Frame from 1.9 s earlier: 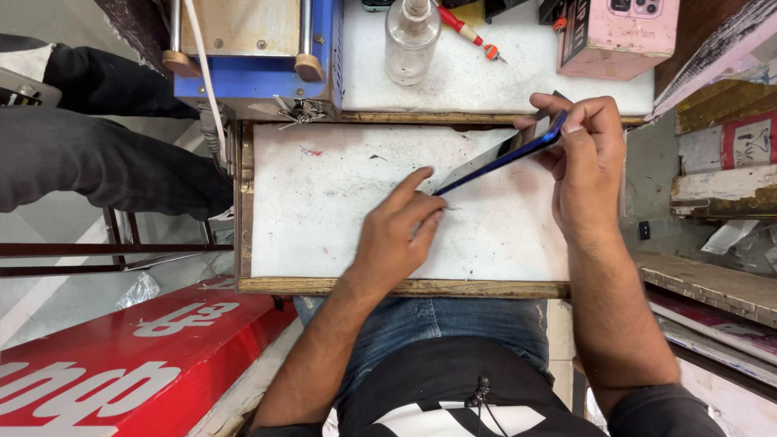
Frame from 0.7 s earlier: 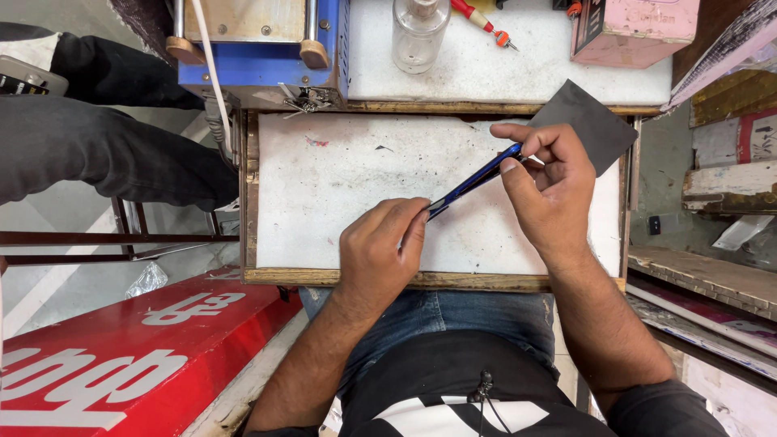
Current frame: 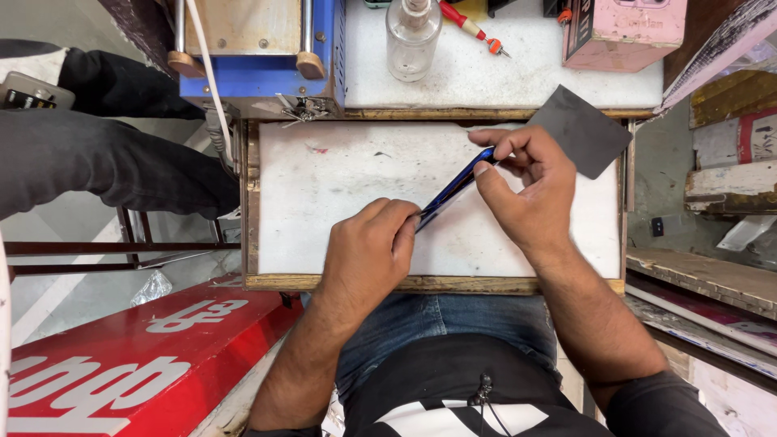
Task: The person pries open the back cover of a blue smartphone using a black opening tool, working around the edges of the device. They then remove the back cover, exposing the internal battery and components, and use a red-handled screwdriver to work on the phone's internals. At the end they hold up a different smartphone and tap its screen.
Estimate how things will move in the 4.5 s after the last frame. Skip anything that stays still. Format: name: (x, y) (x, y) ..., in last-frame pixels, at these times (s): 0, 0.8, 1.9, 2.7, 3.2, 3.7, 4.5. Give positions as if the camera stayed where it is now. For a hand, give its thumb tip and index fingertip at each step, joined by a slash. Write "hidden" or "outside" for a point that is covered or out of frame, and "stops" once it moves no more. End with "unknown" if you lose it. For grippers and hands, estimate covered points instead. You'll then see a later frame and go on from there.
blue smartphone: (454, 188) (434, 188) (474, 195) (459, 177) (484, 189) (438, 179) (422, 181)
black opening tool: (422, 222) (404, 211) (421, 210) (421, 210) (421, 210) (421, 210) (394, 202)
clear spray bottle: (413, 39) (413, 39) (413, 39) (388, 231) (415, 241) (379, 57) (358, 19)
left hand: (415, 221)/(416, 210) (412, 232)/(400, 196) (434, 197)/(415, 184) (419, 258)/(406, 185) (451, 263)/(446, 198) (423, 73)/outside (389, 210)/(380, 195)
right hand: (478, 164)/(498, 153) (443, 265)/(435, 194) (489, 260)/(495, 209) (496, 218)/(502, 173) (531, 226)/(539, 180) (453, 253)/(453, 192) (436, 251)/(442, 188)

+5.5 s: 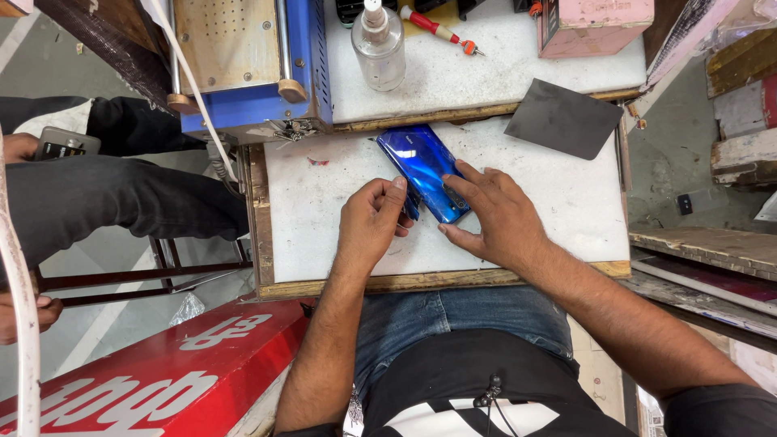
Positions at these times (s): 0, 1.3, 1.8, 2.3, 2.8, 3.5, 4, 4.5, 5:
blue smartphone: (425, 172) (418, 180) (407, 184) (405, 181) (401, 182) stops
black opening tool: (410, 205) (397, 203) (390, 209) (389, 209) (384, 204) (379, 203) (390, 212) stops
left hand: (401, 182)/(407, 198) (405, 200)/(408, 205) (399, 204)/(402, 207) (398, 204)/(402, 207) (394, 200)/(399, 206) (382, 198)/(385, 209) (393, 208)/(398, 212) stops
right hand: (444, 229)/(449, 177) (441, 236)/(442, 193) (432, 238)/(433, 196) (429, 237)/(432, 195) (428, 237)/(429, 198) (426, 235)/(428, 194) stops

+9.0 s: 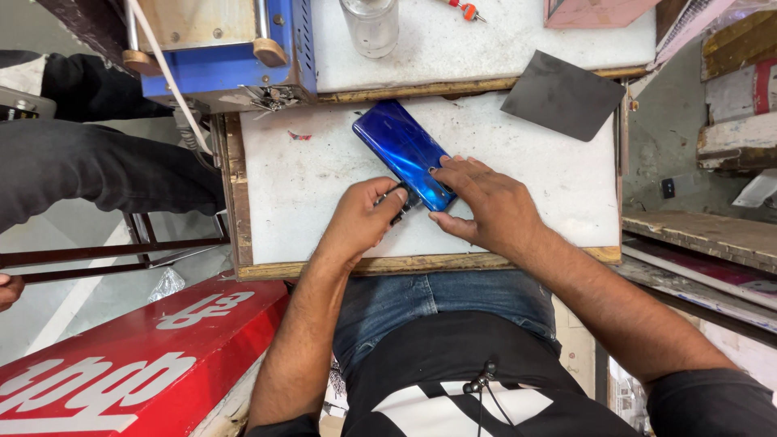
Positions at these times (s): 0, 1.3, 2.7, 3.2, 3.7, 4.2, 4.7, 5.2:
black opening tool: (404, 199) (387, 180) (411, 209) (413, 214) (412, 214) (415, 217) (402, 209) (399, 224)
left hand: (403, 194)/(411, 199) (391, 176)/(399, 191) (405, 202)/(412, 220) (417, 206)/(421, 221) (419, 206)/(422, 219) (419, 205)/(422, 220) (406, 201)/(413, 219) (405, 217)/(408, 231)

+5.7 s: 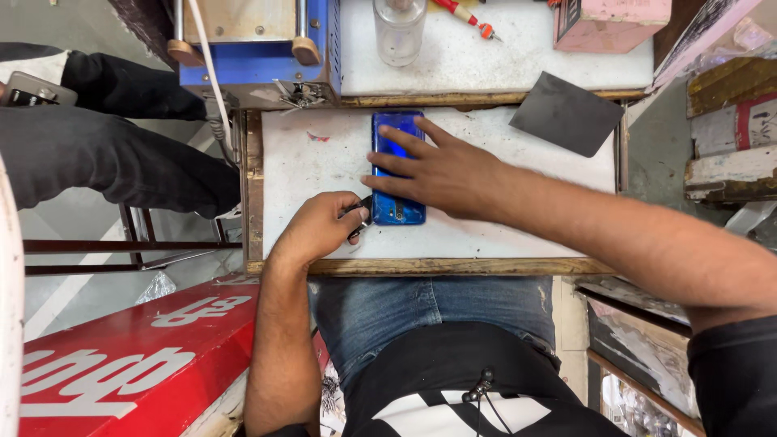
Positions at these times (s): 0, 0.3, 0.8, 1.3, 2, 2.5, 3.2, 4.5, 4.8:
blue smartphone: (398, 169) (383, 174) (410, 161) (402, 161) (401, 152) (394, 156) (391, 161) (387, 176) (399, 176)
black opening tool: (363, 210) (344, 209) (364, 155) (357, 156) (347, 160) (341, 172) (345, 169) (363, 198) (332, 221)
left hand: (366, 212)/(362, 224) (350, 208)/(342, 215) (370, 157)/(362, 151) (358, 158)/(354, 159) (351, 162)/(347, 173) (343, 172)/(342, 185) (346, 170)/(342, 187) (345, 208)/(338, 206) (340, 216)/(334, 211)
right hand: (427, 187)/(366, 177) (409, 199)/(353, 173) (422, 200)/(393, 136) (417, 199)/(388, 137) (414, 189)/(387, 127) (408, 193)/(381, 132) (405, 197)/(377, 137) (392, 199)/(385, 167) (398, 193)/(402, 180)

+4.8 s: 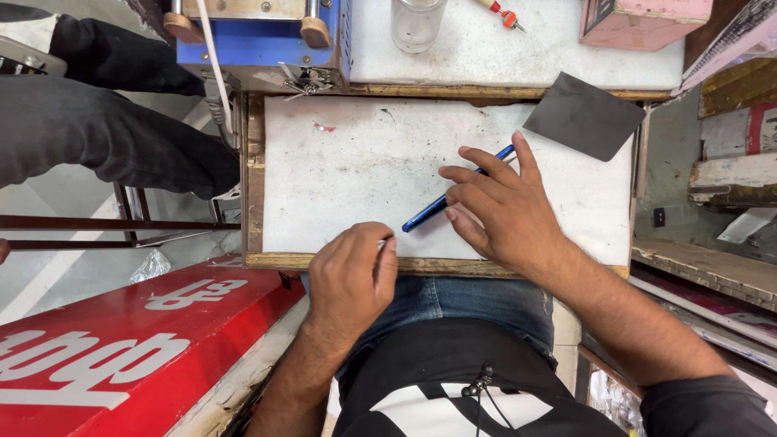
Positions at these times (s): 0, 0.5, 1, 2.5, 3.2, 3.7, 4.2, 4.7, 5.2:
blue smartphone: (452, 195) (452, 194) (451, 194) (441, 199) (438, 196) (436, 200) (430, 194) (432, 186) (434, 198)
black opening tool: (382, 243) (401, 239) (408, 243) (394, 240) (391, 237) (391, 240) (380, 238) (388, 230) (392, 237)
left hand: (391, 238)/(384, 232) (401, 245)/(393, 240) (396, 253)/(394, 242) (392, 245)/(388, 235) (388, 243)/(383, 235) (387, 251)/(381, 242) (379, 246)/(374, 235) (384, 239)/(380, 228) (391, 250)/(384, 252)
right hand: (449, 213)/(454, 200) (449, 205)/(456, 204) (447, 210)/(459, 212) (439, 212)/(453, 214) (435, 205)/(440, 197) (432, 210)/(439, 204) (426, 205)/(432, 197) (427, 198)/(431, 189) (427, 210)/(429, 198)

